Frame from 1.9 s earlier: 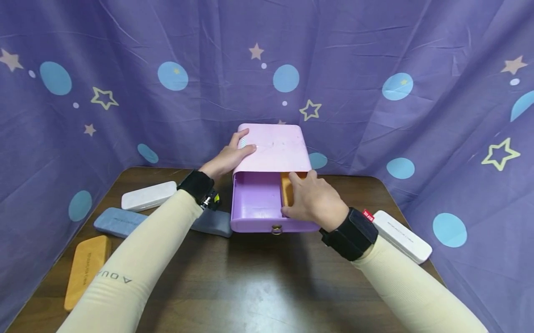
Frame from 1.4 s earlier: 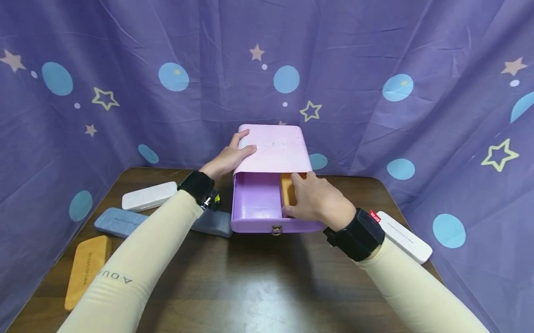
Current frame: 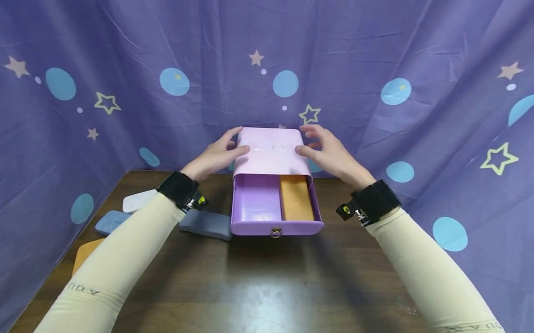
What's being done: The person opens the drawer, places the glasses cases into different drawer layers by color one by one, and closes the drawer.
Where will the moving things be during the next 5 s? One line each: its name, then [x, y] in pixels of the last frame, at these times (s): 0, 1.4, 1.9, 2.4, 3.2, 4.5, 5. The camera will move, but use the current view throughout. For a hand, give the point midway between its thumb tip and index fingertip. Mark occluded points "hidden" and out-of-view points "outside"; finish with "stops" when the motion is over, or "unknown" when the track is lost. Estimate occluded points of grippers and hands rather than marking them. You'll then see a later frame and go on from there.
left hand: [249, 136] [237, 155] [214, 167] [188, 187] [140, 212] [113, 253] [110, 265]

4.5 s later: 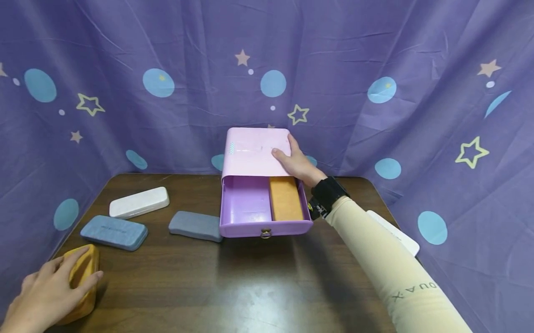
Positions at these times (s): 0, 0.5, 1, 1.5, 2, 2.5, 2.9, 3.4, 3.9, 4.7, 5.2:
orange glasses case: [80, 280] [80, 280] [79, 277] [80, 279] [82, 282] [82, 280] [87, 277] [92, 270] [103, 258] [151, 234] [170, 219]
left hand: [96, 259] [93, 272] [91, 281] [92, 282] [96, 282] [93, 282] [91, 281] [94, 269] [103, 253] [144, 233] [168, 220]

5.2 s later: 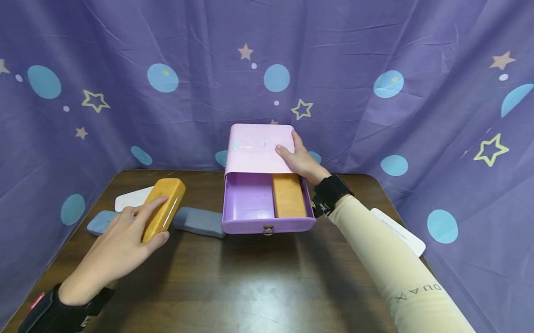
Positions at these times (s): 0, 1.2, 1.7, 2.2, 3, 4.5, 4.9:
orange glasses case: [161, 211] [193, 194] [204, 192] [217, 193] [235, 194] [251, 190] [252, 190]
left hand: [171, 216] [202, 201] [214, 200] [224, 203] [243, 204] [264, 194] [266, 192]

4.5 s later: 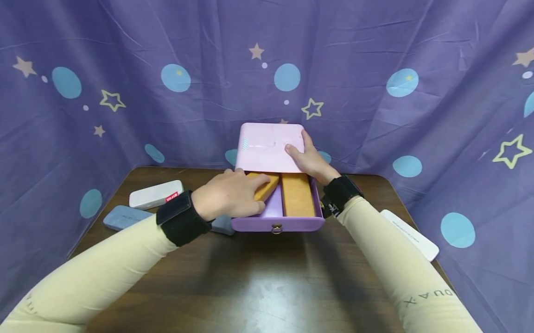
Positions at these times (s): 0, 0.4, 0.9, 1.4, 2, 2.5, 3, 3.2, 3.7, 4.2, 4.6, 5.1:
left hand: [272, 193] [274, 191] [275, 194] [277, 195] [274, 199] [274, 201] [284, 190] [283, 200] [280, 244] [286, 249] [287, 240] [290, 237]

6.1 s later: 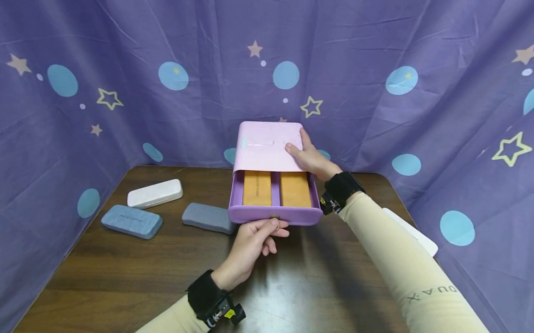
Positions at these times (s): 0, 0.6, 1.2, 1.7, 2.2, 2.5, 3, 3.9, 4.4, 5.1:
purple drawer with ring pull: [275, 198] [273, 194] [274, 192] [273, 188] [273, 186] [273, 184] [273, 183] [272, 178] stops
left hand: [287, 223] [287, 214] [287, 208] [286, 202] [285, 198] [285, 194] [285, 191] [285, 185] stops

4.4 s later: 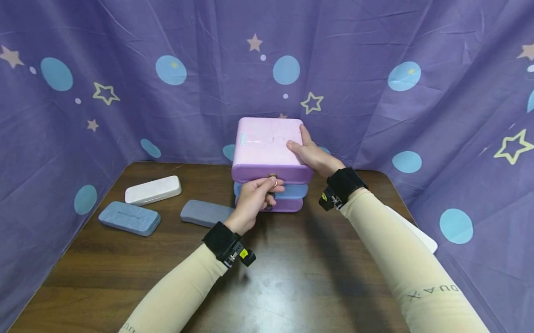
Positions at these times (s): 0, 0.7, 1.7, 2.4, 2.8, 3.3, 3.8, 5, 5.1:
left hand: [285, 180] [285, 179] [282, 187] [272, 197] [272, 201] [278, 202] stops

